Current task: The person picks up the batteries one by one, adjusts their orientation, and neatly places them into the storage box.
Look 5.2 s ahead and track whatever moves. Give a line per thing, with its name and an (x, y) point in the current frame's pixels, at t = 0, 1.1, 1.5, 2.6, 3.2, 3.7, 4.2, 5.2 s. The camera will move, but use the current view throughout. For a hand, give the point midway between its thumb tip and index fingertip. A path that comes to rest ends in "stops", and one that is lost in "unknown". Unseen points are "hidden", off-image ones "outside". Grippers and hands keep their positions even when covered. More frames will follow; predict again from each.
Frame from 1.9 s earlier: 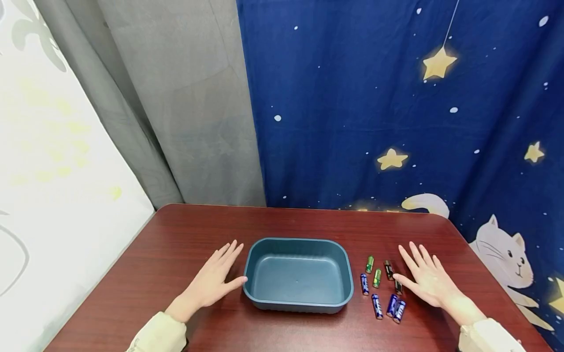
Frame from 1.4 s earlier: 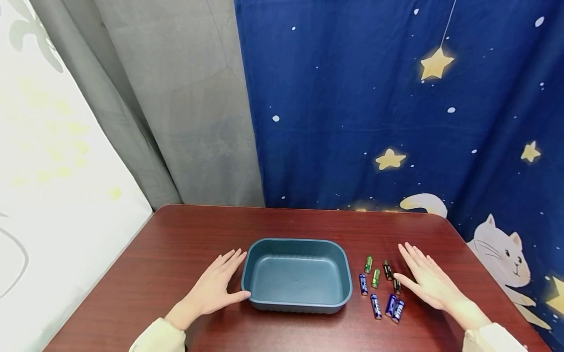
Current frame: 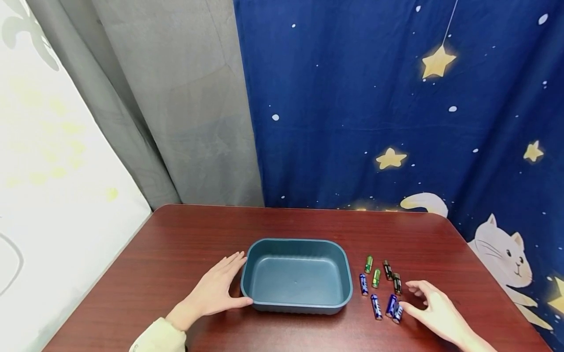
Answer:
blue AA battery: (398, 312) (400, 311) (399, 296) (307, 265) (284, 262) (269, 263) (264, 261) (261, 273)
right hand: (397, 297) (394, 316) (392, 300) (300, 268) (277, 265) (262, 265) (259, 264) (255, 277)

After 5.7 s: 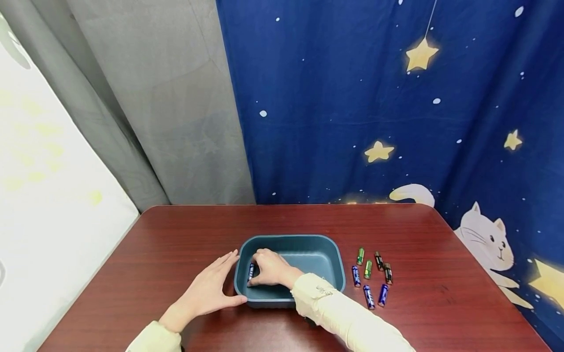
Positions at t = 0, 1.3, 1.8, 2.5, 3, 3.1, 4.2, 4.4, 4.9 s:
black and gold battery: (389, 274) (389, 274) (389, 274) (389, 274) (389, 274) (388, 274) (387, 260) (381, 258) (363, 251)
right hand: (244, 276) (297, 257) (345, 254) (383, 271) (386, 276) (386, 277) (384, 264) (378, 261) (358, 253)

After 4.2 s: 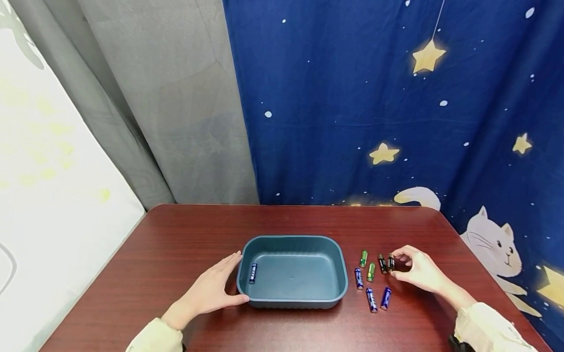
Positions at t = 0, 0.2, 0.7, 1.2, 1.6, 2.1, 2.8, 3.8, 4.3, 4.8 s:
black and gold battery: (390, 263) (385, 261) (366, 253) (336, 252) (309, 252) (293, 256) (272, 264) (261, 271) stops
right hand: (388, 267) (381, 264) (362, 256) (332, 254) (304, 255) (289, 259) (268, 267) (257, 274) stops

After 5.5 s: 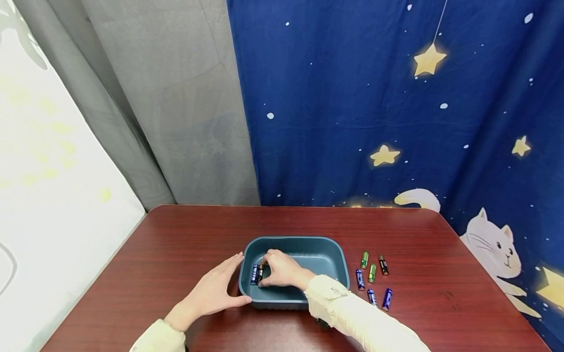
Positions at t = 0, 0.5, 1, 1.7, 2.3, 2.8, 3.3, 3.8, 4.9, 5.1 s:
right hand: (255, 277) (262, 269) (272, 266) (303, 257) (338, 257) (364, 255) (378, 261) (379, 267) (379, 264) (377, 262)

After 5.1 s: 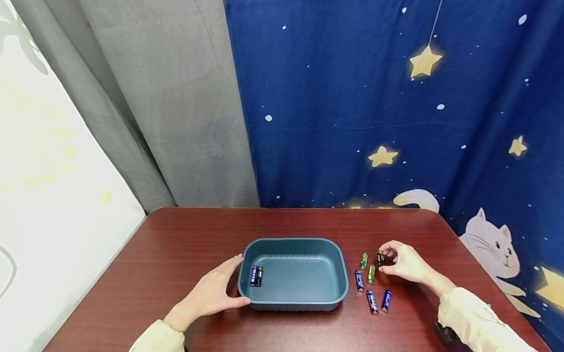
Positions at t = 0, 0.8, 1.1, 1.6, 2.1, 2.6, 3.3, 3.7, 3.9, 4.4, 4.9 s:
black and gold battery: (381, 259) (353, 250) (337, 250) (310, 254) (288, 259) (275, 261) (268, 269) (266, 273) stops
right hand: (376, 262) (348, 252) (331, 252) (305, 256) (283, 261) (270, 264) (262, 272) (260, 278) (259, 278) (260, 274) (273, 266)

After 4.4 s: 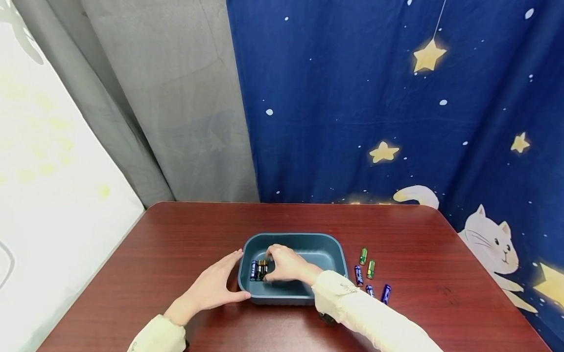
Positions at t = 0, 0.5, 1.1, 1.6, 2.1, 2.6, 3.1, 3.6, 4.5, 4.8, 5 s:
blue AA battery: (386, 294) (386, 294) (386, 294) (386, 294) (386, 294) (386, 294) (386, 296) (384, 282) (359, 248) (345, 245) (335, 243)
right hand: (260, 269) (273, 262) (300, 250) (342, 248) (372, 272) (381, 296) (381, 299) (379, 288) (353, 253) (339, 249) (329, 247)

